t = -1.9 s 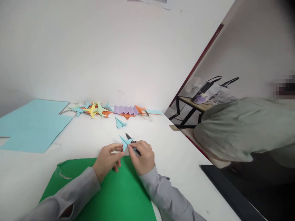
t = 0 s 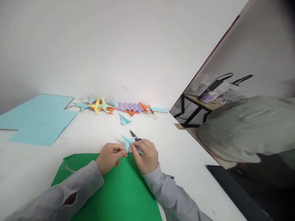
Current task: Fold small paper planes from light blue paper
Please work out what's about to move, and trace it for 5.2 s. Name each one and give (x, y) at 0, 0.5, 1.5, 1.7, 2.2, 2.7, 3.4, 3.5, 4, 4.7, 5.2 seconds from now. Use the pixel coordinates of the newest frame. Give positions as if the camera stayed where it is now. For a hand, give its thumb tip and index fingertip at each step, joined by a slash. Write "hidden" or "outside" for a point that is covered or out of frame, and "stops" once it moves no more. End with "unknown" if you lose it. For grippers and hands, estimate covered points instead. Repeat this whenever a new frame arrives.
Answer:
small light blue paper plane: (128, 142) (128, 142) (128, 142) (128, 142) (128, 142) (128, 142) (125, 145) (125, 146) (124, 146) (124, 149) (124, 148)
left hand: (127, 150)/(127, 156) (128, 150)/(126, 157) (126, 151)/(125, 156) (126, 150)/(126, 156) (126, 150)/(125, 155) (126, 150)/(125, 155) (125, 147)/(124, 152) (125, 147)/(123, 153) (124, 149)/(123, 154) (125, 150)/(122, 158) (124, 151)/(121, 160)

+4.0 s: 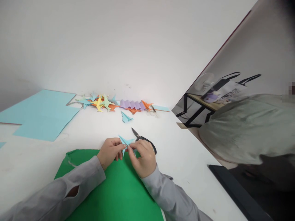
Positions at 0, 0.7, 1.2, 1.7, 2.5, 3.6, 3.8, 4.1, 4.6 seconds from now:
small light blue paper plane: (126, 143) (126, 146) (125, 145) (126, 146) (127, 143) (140, 118) stops
left hand: (126, 146)/(124, 150) (126, 147)/(124, 155) (126, 148)/(123, 157) (126, 146)/(120, 157) (125, 141)/(123, 150) (123, 141)/(125, 148) (123, 140)/(124, 147) (123, 149)/(115, 151) (119, 150)/(114, 153)
right hand: (130, 146)/(129, 150) (130, 146)/(130, 149) (129, 149)/(130, 152) (129, 148)/(130, 151) (132, 147)/(132, 150) (145, 113)/(146, 115) (156, 110)/(150, 118) (116, 168)/(122, 174) (119, 159)/(125, 166)

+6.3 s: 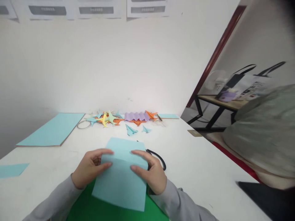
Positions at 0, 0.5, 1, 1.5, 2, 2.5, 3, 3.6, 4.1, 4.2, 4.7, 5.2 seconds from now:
light blue paper sheet: (123, 172) (123, 166) (119, 183) (122, 203) (124, 216) (119, 209) (115, 197) (128, 214) (132, 194) (130, 194) (125, 157) (123, 153)
left hand: (112, 161)/(113, 149) (113, 160)/(114, 157) (117, 163)/(115, 167) (120, 171)/(120, 176) (124, 183)/(126, 189) (119, 177)/(119, 182) (116, 170)/(114, 172) (121, 181)/(121, 187) (113, 163)/(117, 149) (118, 173)/(124, 158) (117, 158)/(115, 163) (121, 168)/(117, 167)
right hand: (130, 167)/(131, 152) (132, 164)/(133, 152) (130, 169)/(130, 169) (128, 179)/(132, 188) (130, 185)/(128, 191) (134, 182)/(134, 188) (134, 163)/(132, 164) (129, 181)/(132, 188) (135, 166)/(137, 171) (133, 167)/(134, 173) (132, 169)/(132, 167) (130, 169)/(134, 168)

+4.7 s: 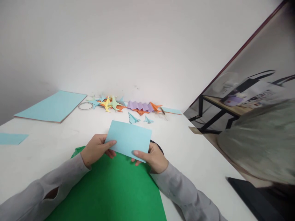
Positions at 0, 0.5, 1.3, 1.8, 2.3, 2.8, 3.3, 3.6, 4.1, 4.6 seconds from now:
light blue paper sheet: (129, 141) (127, 137) (127, 141) (132, 136) (125, 140) (114, 130) (120, 139) (130, 131) (136, 124) (110, 140)
left hand: (119, 141)/(116, 146) (122, 151)/(117, 149) (122, 157)/(120, 155) (117, 147)/(113, 140) (127, 150)/(123, 163) (117, 138)/(114, 148) (128, 153)/(123, 165) (119, 139)/(117, 150) (101, 124)/(96, 142) (113, 141)/(113, 137)
right hand: (134, 152)/(132, 151) (131, 153)/(134, 152) (124, 158)/(128, 157) (131, 152)/(136, 148) (125, 156)/(127, 154) (138, 145)/(141, 143) (125, 156)/(125, 162) (132, 145)/(131, 151) (147, 135)/(147, 152) (138, 141)/(141, 165)

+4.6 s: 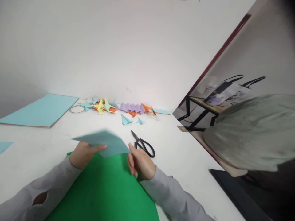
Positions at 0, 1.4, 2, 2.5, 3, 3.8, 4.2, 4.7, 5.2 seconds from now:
light blue paper sheet: (103, 142) (96, 130) (99, 134) (101, 136) (105, 135) (103, 138) (103, 138) (103, 137) (101, 135)
black scissors: (140, 142) (131, 152) (129, 153) (129, 153) (133, 150) (130, 154) stops
left hand: (106, 142)/(106, 139) (97, 131)/(97, 125) (98, 131)/(99, 128) (101, 133)/(103, 130) (102, 137)/(106, 129) (103, 138)/(106, 133) (107, 140)/(109, 134) (109, 140)/(108, 131) (108, 140)/(108, 131)
right hand: (130, 142)/(134, 165) (144, 142)/(114, 150) (139, 143)/(112, 147) (138, 142)/(110, 152) (144, 141)/(122, 180) (142, 144)/(118, 182) (144, 145)/(118, 183) (148, 146)/(124, 187) (150, 145)/(119, 165)

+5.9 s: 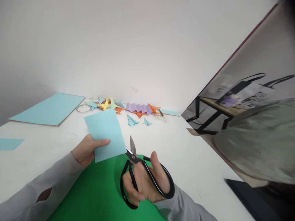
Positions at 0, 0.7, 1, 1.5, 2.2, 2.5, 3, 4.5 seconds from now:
light blue paper sheet: (106, 135) (106, 135) (110, 139) (111, 143) (109, 141) (108, 140) (111, 145) (113, 150)
left hand: (112, 141)/(112, 131) (113, 140)/(112, 131) (115, 145)/(115, 135) (109, 138)/(112, 137) (112, 137)/(110, 130) (112, 137)/(110, 130) (114, 141)/(113, 134) (116, 144)/(117, 138)
right hand: (152, 149)/(136, 188) (156, 147)/(139, 188) (152, 147)/(140, 189) (151, 147)/(142, 188) (153, 146)/(142, 188) (154, 146)/(141, 187) (149, 146)/(137, 188) (150, 146)/(120, 164)

